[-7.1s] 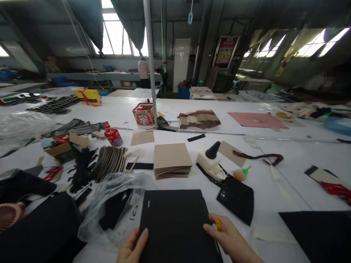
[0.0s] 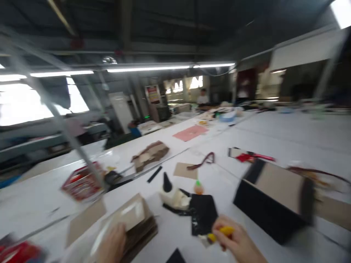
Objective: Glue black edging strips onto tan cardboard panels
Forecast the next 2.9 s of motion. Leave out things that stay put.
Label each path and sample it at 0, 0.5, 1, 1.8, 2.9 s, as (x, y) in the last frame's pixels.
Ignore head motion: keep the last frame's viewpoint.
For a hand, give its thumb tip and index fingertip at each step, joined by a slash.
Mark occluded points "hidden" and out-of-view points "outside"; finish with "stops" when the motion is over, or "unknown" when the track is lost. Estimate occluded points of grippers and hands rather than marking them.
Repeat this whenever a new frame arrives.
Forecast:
yellow-handled glue brush: (216, 235) (194, 237) (173, 239) outside (193, 232)
tan cardboard panel: hidden (105, 220) (131, 241) outside (152, 254)

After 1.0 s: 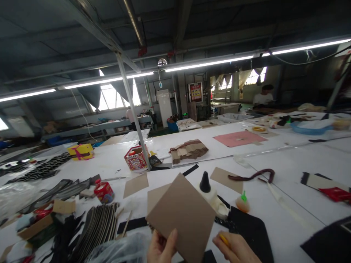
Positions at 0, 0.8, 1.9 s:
yellow-handled glue brush: (224, 240) outside (252, 248)
tan cardboard panel: (183, 216) (189, 252) (191, 243)
left hand: (172, 229)/(169, 226) outside/(184, 259) (177, 258)/(181, 259)
right hand: (214, 241)/(224, 258) (223, 259)/outside (234, 245)/(246, 256)

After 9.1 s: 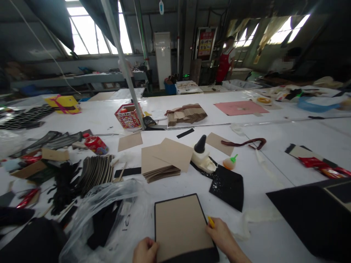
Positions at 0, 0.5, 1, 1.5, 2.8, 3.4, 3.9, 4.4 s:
yellow-handled glue brush: (212, 223) (212, 223) (212, 223) (208, 199) hidden hidden (196, 218) (220, 227)
tan cardboard panel: (182, 226) (182, 227) (176, 221) stops
black edging strip: hidden hidden hidden hidden (105, 217) (109, 214) (155, 227) (193, 219)
left hand: (154, 243)/(156, 250) (154, 244)/(156, 250) (177, 237)/(178, 217) (186, 236)/(181, 215) (111, 216)/(112, 218) (109, 217)/(111, 218) (141, 247)/(148, 245) (170, 243)/(170, 223)
right hand: (211, 228)/(207, 231) (210, 227)/(208, 232) (210, 227)/(208, 232) (196, 192)/(203, 201) unknown

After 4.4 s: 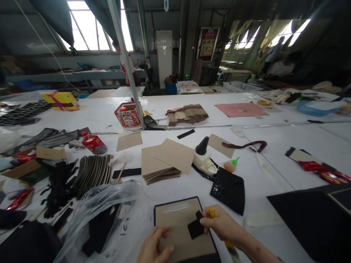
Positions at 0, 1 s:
yellow-handled glue brush: (224, 234) (204, 204)
black edging strip: (196, 226) (179, 209)
left hand: (171, 249)/(171, 228) (161, 206)/(157, 216)
right hand: (202, 222)/(205, 223) (199, 205)/(203, 210)

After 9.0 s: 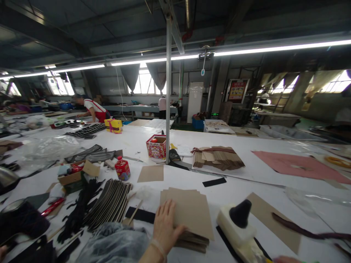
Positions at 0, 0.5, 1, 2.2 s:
yellow-handled glue brush: hidden (218, 218) (215, 219) (175, 199)
tan cardboard panel: (190, 212) (187, 209) (184, 209) (179, 206)
left hand: (184, 226)/(175, 204) (163, 206)/(161, 199) (169, 220)/(158, 196) (184, 240)/(184, 225)

